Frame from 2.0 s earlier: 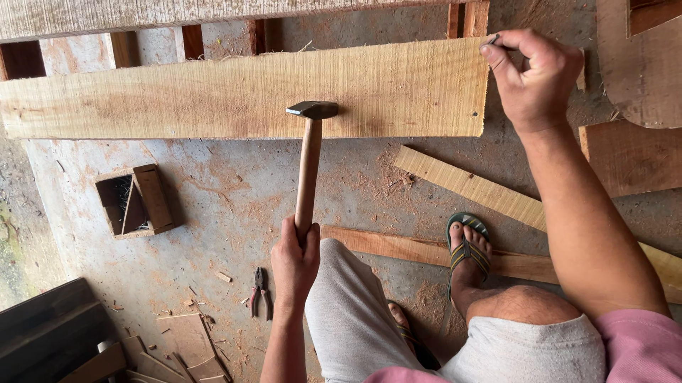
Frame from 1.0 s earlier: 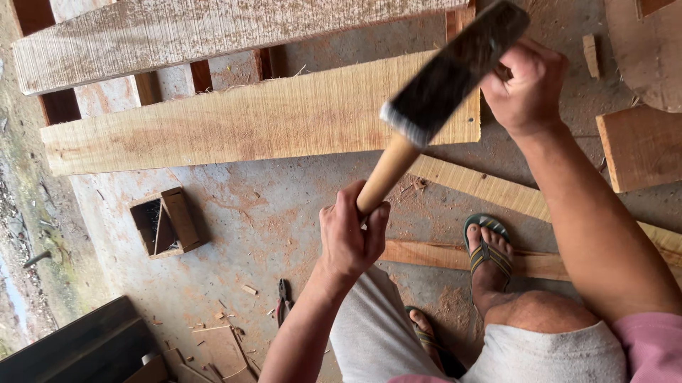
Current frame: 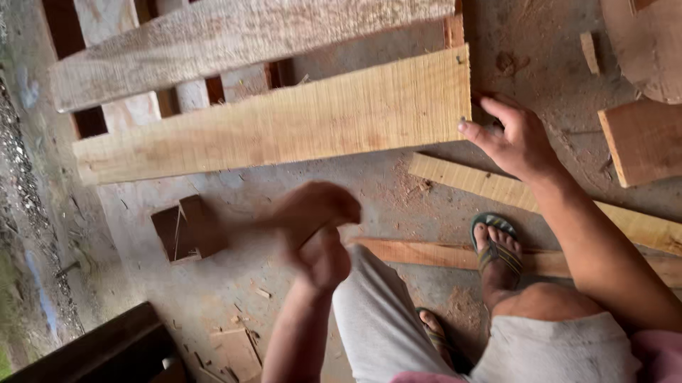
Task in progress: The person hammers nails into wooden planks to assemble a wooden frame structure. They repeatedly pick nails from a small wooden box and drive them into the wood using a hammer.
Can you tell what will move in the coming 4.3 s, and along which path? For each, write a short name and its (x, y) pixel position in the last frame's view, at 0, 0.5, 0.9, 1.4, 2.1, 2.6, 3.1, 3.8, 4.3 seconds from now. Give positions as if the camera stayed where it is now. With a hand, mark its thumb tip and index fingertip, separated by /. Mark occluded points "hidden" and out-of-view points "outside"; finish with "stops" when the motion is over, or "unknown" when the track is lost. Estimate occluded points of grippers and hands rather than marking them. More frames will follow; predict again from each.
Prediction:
hammer with wooden handle: (256, 226) (334, 137) (159, 244) (108, 250) (413, 111) (321, 159) (262, 243) (404, 146) (414, 156)
left hand: (369, 195)/(364, 191) (371, 183)/(360, 180) (332, 198)/(333, 200) (312, 186)/(321, 178) (386, 173)/(367, 174) (341, 220)/(335, 228) (313, 259)/(315, 237) (402, 178)/(385, 189) (404, 191)/(389, 197)
right hand: (465, 126)/(484, 100) (459, 126)/(482, 97) (459, 119)/(482, 90) (456, 118)/(480, 87) (455, 121)/(475, 87) (466, 135)/(484, 120) (480, 172)/(490, 157) (481, 267)/(468, 263) (470, 291)/(459, 287)

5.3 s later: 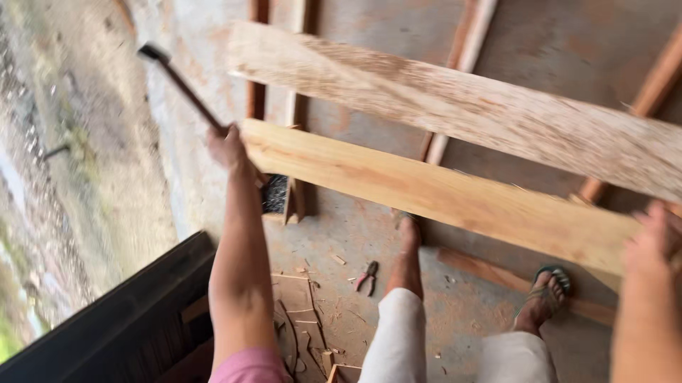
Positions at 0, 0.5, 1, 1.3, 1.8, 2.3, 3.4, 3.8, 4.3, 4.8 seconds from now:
hammer with wooden handle: (195, 101) (221, 75) (228, 66) (225, 63) (239, 66) (251, 62) (231, 55) (227, 58) (229, 62) (227, 69)
weathered whitish speckled plank: (469, 109) (445, 108) (447, 115) (444, 124) (449, 128) (453, 131) (442, 133) (443, 135) (441, 133) (435, 134)
left hand: (237, 123)/(230, 122) (240, 70)/(232, 68) (246, 72)/(240, 73) (247, 82)/(239, 79) (255, 88)/(251, 91) (266, 92)/(255, 88) (249, 86)/(242, 82) (244, 83)/(238, 82) stops
right hand: (643, 192)/(646, 199) (445, 173)/(445, 174) (450, 178)/(450, 178) (454, 177)/(453, 177) (463, 174)/(461, 174) (462, 178)/(460, 177) (461, 192)/(459, 191) (462, 194)/(459, 193) (464, 196)/(460, 195) (463, 201)/(460, 199)

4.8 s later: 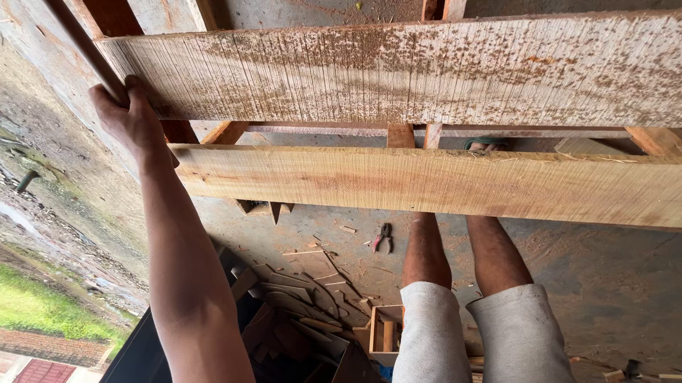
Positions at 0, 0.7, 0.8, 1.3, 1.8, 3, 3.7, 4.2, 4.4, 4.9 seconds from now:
hammer with wooden handle: (101, 69) (94, 59) (98, 61) (127, 81) (130, 90) (110, 91) (110, 90) (147, 155) (147, 161) (103, 76)
weathered whitish speckled plank: (421, 74) (422, 80) (422, 80) (406, 69) (379, 61) (428, 68) (429, 63) (422, 61) (420, 61) (434, 64)
left hand: (129, 78)/(122, 85) (134, 81)/(129, 93) (138, 83)/(134, 94) (144, 79)/(144, 93) (140, 79)/(131, 84) (146, 104)/(130, 100) (148, 107)/(134, 102) (158, 114)/(141, 105) (158, 116)/(139, 106) (146, 102)/(125, 95)
right hand: (474, 146)/(470, 143) (476, 143)/(470, 142) (474, 141)/(469, 139) (453, 136)/(447, 135) (437, 133)/(432, 133) (458, 133)/(451, 133) (468, 134)/(459, 134) outside outside outside

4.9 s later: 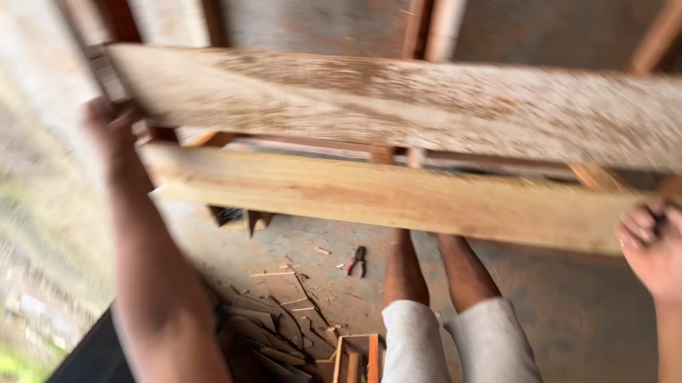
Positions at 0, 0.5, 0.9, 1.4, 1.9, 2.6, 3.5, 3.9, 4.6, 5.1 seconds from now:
hammer with wooden handle: (96, 72) (119, 92) (128, 79) (134, 80) (134, 76) (137, 71) (130, 76) (114, 168) (139, 170) (143, 148)
weathered whitish speckled plank: (416, 104) (384, 91) (358, 80) (292, 92) (262, 88) (238, 95) (224, 86) (218, 93) (238, 96) (243, 90)
small metal nail: hidden (568, 205) (375, 154) (115, 103) (137, 91) (84, 75) (76, 79) (76, 83) (91, 83) (90, 82)
left hand: (136, 104)/(115, 94) (146, 92)/(136, 100) (158, 93)/(148, 103) (165, 92)/(159, 92) (164, 93)/(161, 92) (166, 97)/(166, 93) (145, 97)/(154, 105) (135, 185)/(134, 186) (143, 192)/(120, 182) (149, 191)/(134, 184)
right hand: (661, 215)/(661, 226) (574, 185)/(578, 184) (400, 151)/(405, 144) (174, 86)/(168, 81) (193, 83)/(186, 77) (147, 64)/(138, 60) (139, 71)/(139, 71) (133, 74)/(135, 74) (140, 76)/(152, 75) (149, 66)/(155, 74)

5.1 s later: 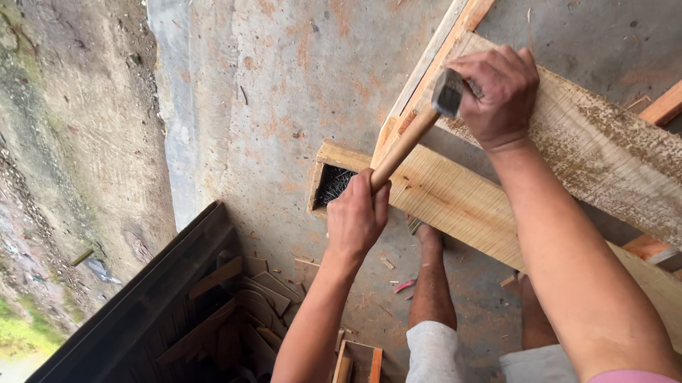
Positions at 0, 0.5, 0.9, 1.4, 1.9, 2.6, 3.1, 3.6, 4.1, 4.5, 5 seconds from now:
hammer with wooden handle: (405, 144) (378, 200) (442, 214) (463, 209) (406, 201) (383, 160) (354, 208) (353, 111) (363, 124) (372, 117) (390, 142)
weathered whitish speckled plank: (597, 149) (601, 156) (620, 163) (636, 162) (635, 162) (634, 162) (626, 163) (604, 154) (601, 153) (610, 149) (598, 145)
left hand: (386, 188)/(372, 174) (398, 231)/(404, 237) (456, 229)/(467, 230) (475, 220)/(487, 222) (415, 222)/(408, 217) (381, 186)/(370, 174) (364, 200)/(356, 191) (344, 162)/(333, 165) (352, 165)/(339, 167) (361, 160)/(347, 157) (371, 179)/(357, 175)
right hand: (457, 65)/(458, 75) (483, 65)/(463, 59) (504, 57)/(492, 23) (509, 34)/(509, 39) (516, 32)/(511, 38) (516, 34)/(509, 17) (516, 35)/(505, 19) (505, 32)/(497, 27) (504, 36)/(493, 33) (506, 36)/(495, 30) (508, 36)/(497, 25)

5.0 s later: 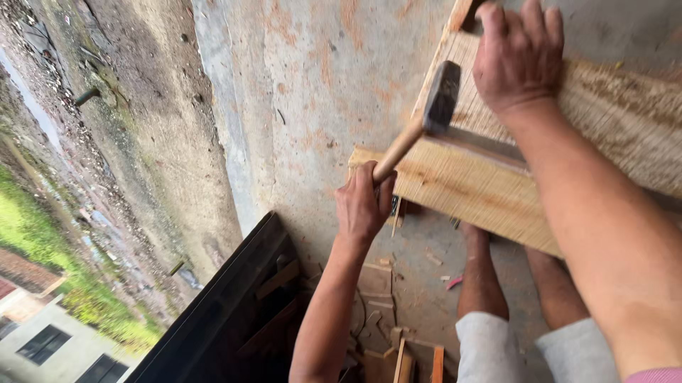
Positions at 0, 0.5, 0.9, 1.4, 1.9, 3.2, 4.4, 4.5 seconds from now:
hammer with wooden handle: (403, 144) (398, 252) (390, 238) (393, 127) (402, 129) (388, 116) (416, 78) (390, 108)
weathered whitish speckled plank: (613, 119) (616, 120) (618, 121) (620, 117) (624, 120) (628, 114) (644, 115) (644, 119)
left hand: (388, 179)/(376, 177) (396, 198)/(383, 182) (401, 192)/(385, 183) (393, 163)/(379, 165) (393, 169)/(380, 168) (399, 159)/(389, 151) (441, 124)/(426, 110) (421, 151)/(410, 133)

